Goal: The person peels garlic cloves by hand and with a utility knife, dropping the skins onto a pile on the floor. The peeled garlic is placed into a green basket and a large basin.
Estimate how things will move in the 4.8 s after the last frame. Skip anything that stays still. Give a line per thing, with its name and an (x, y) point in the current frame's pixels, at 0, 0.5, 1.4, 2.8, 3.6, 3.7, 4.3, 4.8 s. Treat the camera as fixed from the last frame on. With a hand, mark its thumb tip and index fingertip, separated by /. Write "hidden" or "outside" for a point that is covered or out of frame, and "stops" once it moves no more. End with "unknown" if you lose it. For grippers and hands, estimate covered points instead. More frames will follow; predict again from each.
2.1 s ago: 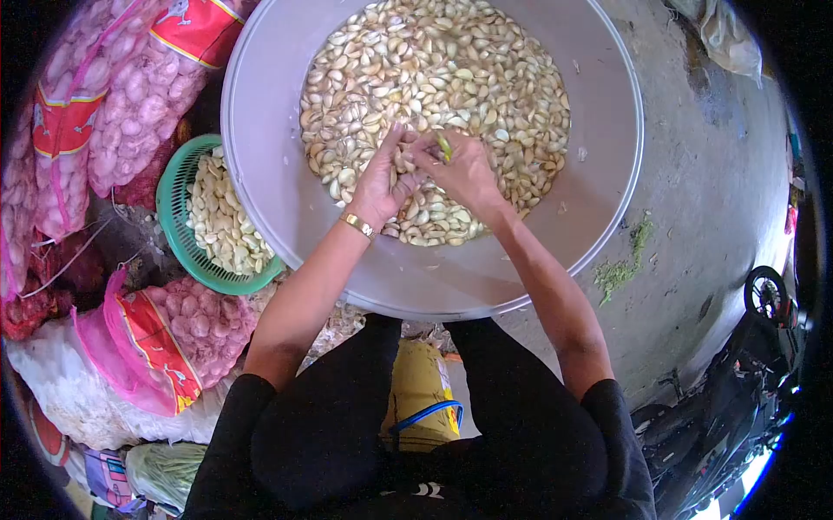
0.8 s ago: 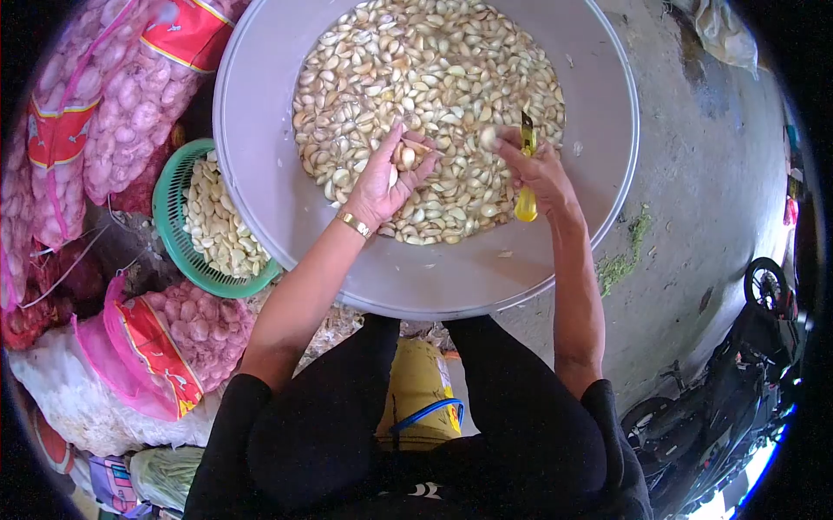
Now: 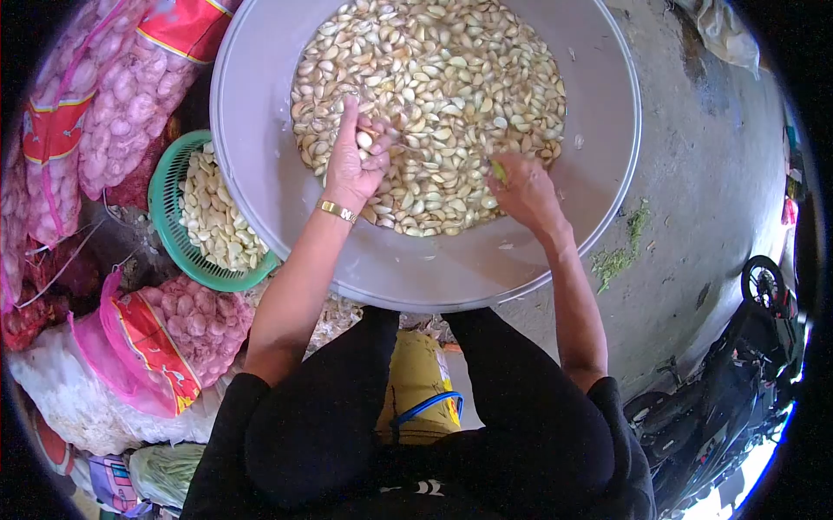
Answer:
yellow utility knife: (498, 170) (455, 178) (444, 162) (354, 156) (331, 182) (333, 184) (412, 155) (458, 175)
handful of garlic cloves: (364, 142) (321, 129) (335, 129) (278, 134) (259, 138) (255, 143) (319, 161) (388, 219)
left hand: (354, 100)/(366, 123) (301, 96)/(317, 112) (315, 95)/(334, 103) (257, 104)/(277, 108) (232, 112)/(255, 108) (234, 112)/(255, 110) (312, 124)/(326, 131) (399, 182)/(409, 189)
right hand: (493, 175)/(496, 160) (462, 182)/(450, 171) (405, 160)/(407, 158) (351, 167)/(348, 154) (340, 186)/(331, 177) (343, 187)/(331, 175) (366, 177)/(361, 160) (412, 183)/(415, 172)

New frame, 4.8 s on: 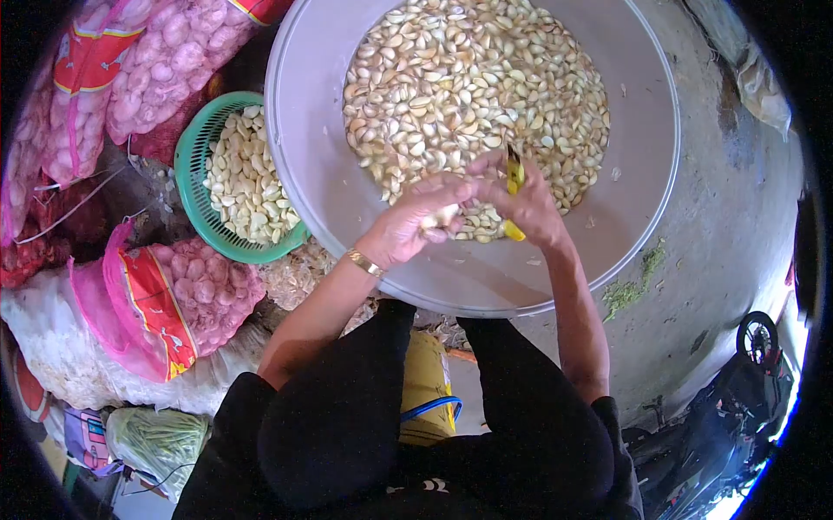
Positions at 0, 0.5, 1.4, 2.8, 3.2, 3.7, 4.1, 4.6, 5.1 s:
yellow utility knife: (514, 186) (380, 166) (497, 192) (514, 191) (509, 197) (493, 193) (494, 161) (359, 75) (364, 146)
handful of garlic cloves: (439, 216) (321, 139) (416, 175) (434, 211) (428, 220) (382, 245) (283, 278) (223, 248) (180, 384)
left hand: (457, 182)/(462, 190) (302, 107)/(330, 102) (406, 126)/(429, 140) (456, 177)/(459, 174) (463, 191)/(465, 195) (404, 211)/(419, 209) (267, 249)/(300, 234) (207, 236)/(223, 224) (161, 374)/(175, 364)
right hand: (470, 185)/(472, 175) (375, 182)/(381, 160) (450, 181)/(447, 168) (472, 189)/(481, 164) (473, 212)/(479, 193) (458, 193)/(464, 178) (445, 161)/(452, 145) (350, 93)/(356, 69) (358, 157)/(362, 148)

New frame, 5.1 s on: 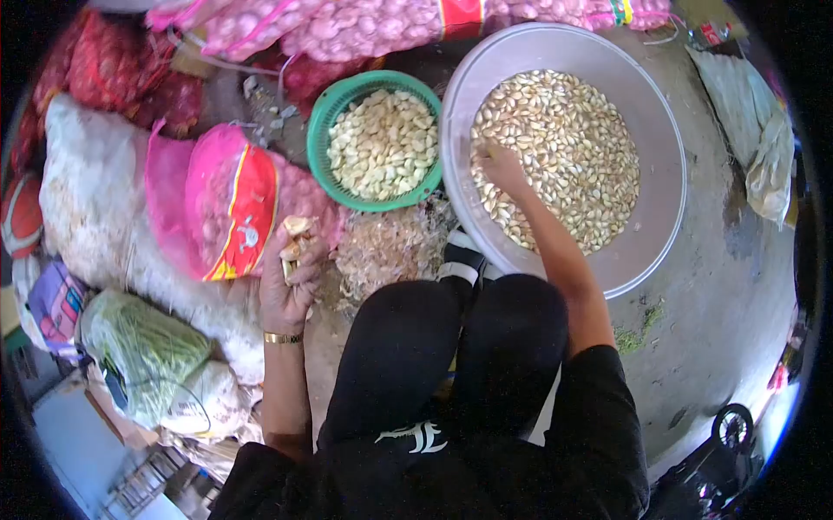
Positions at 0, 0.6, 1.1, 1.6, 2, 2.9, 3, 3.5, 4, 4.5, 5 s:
yellow utility knife: (487, 152) (579, 185) (663, 160) (394, 472) (229, 411) (231, 356) (238, 353) (218, 293) (204, 236) (257, 250) (277, 280)
handful of garlic cloves: (294, 243) (294, 268) (137, 494) (167, 414) (203, 363) (213, 305) (217, 310) (219, 319) (209, 286) (211, 279) (212, 288)
left hand: (278, 224)/(305, 221) (268, 242)/(304, 229) (84, 476)/(99, 496) (132, 405)/(142, 392) (172, 348)/(181, 329) (183, 294)/(198, 276) (185, 295)/(200, 279) (187, 289)/(205, 285) (181, 258)/(207, 245) (186, 256)/(208, 234) (191, 263)/(210, 245)
right hand: (481, 158)/(482, 154) (570, 184)/(576, 180) (646, 155)/(649, 145) (277, 432)/(293, 378) (194, 390)/(206, 367) (215, 350)/(209, 337) (224, 350)/(218, 338) (203, 311)/(206, 283) (196, 249)/(189, 241) (199, 217)/(225, 214) (196, 240)/(243, 245)

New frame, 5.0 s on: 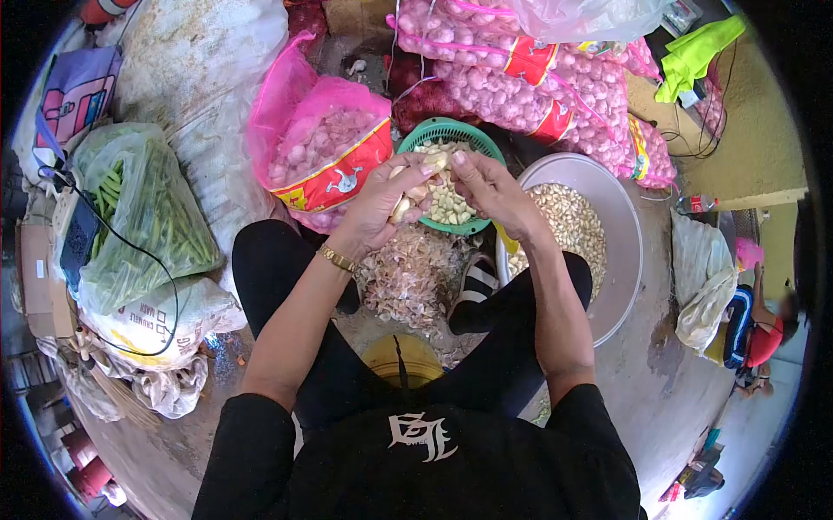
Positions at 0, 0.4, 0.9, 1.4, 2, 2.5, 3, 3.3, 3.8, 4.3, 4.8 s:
yellow utility knife: (497, 218) (499, 230) (486, 229) (462, 163) (453, 170) (457, 230) (469, 196) (474, 199) (479, 209) (470, 214) (480, 205)
handful of garlic cloves: (409, 194) (408, 198) (404, 203) (394, 211) (402, 202) (386, 189) (392, 201) (395, 199) (383, 210) (396, 216) (400, 211)
left hand: (425, 164)/(434, 164) (432, 176)/(434, 172) (429, 179)/(428, 175) (408, 179)/(416, 177) (412, 174)/(420, 169) (389, 166)/(402, 151) (410, 184)/(422, 158) (415, 178)/(414, 176) (411, 225)/(411, 221) (414, 182)/(424, 185) (423, 183)/(431, 184)
right hand: (456, 156)/(455, 183) (450, 165)/(461, 202) (443, 163)/(454, 202) (443, 170)/(461, 172) (438, 184)/(458, 181) (444, 246)/(443, 222) (423, 205)/(431, 173) (428, 192)/(431, 179) (433, 194)/(436, 182) (433, 181)/(436, 172) (435, 181)/(441, 172)

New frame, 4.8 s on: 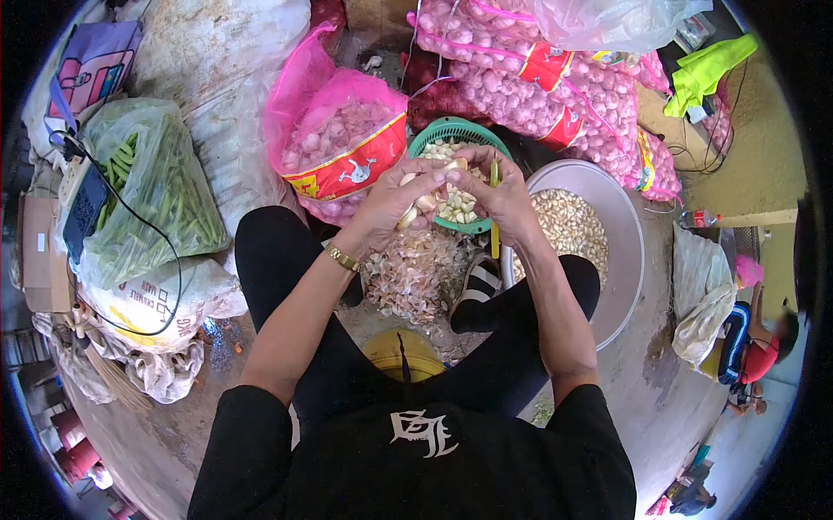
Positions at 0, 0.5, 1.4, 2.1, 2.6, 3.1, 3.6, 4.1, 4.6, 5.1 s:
yellow utility knife: (495, 199) (494, 208) (477, 182) (475, 176) (479, 182) (513, 186) (500, 190) (450, 198) (439, 198) (488, 238)
handful of garlic cloves: (416, 200) (422, 185) (442, 187) (445, 188) (446, 190) (447, 195) (435, 194) (409, 222) (411, 224) (448, 244)
left hand: (441, 173)/(448, 176) (448, 170)/(450, 161) (447, 151)/(455, 149) (451, 152)/(458, 150) (454, 155)/(462, 154) (467, 166)/(469, 158) (456, 176)/(457, 171) (424, 200)/(429, 200) (418, 205)/(421, 208) (454, 227)/(457, 229)
right hand: (453, 173)/(458, 165) (469, 162)/(465, 174) (477, 172)/(472, 153) (474, 169)/(471, 147) (477, 170)/(468, 152) (483, 166)/(484, 161) (468, 186)/(469, 174) (425, 204)/(427, 199) (424, 210)/(425, 205) (482, 224)/(486, 224)

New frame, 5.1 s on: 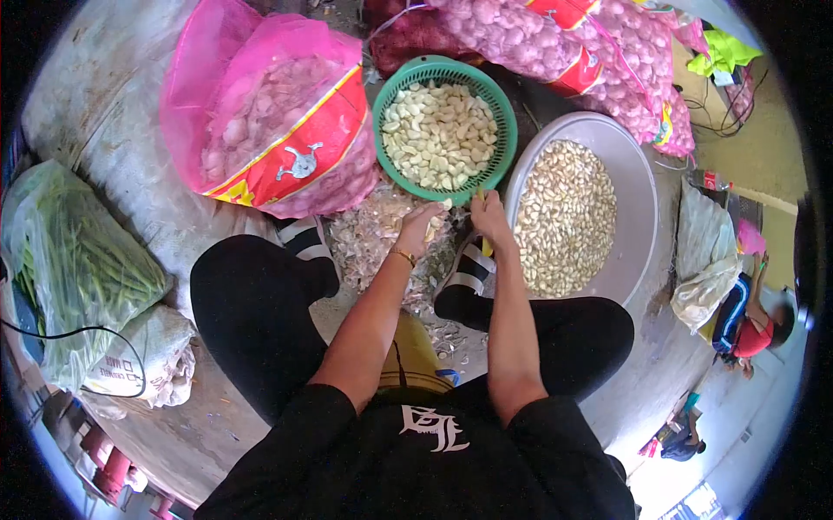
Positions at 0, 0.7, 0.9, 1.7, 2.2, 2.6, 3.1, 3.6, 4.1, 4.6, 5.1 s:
yellow utility knife: (483, 212) (465, 214) (465, 215) (464, 215) (463, 215) (461, 213) (462, 220) (461, 215) (465, 207) (471, 225) (475, 217)
right hand: (476, 196)/(480, 194) (466, 218)/(469, 213) (466, 219)/(469, 213) (463, 220)/(468, 218) (459, 222)/(466, 218) (461, 215)/(468, 214) (459, 222)/(465, 220) (461, 218)/(462, 219) (465, 206)/(466, 210) (466, 196)/(461, 215) (463, 205)/(466, 214)

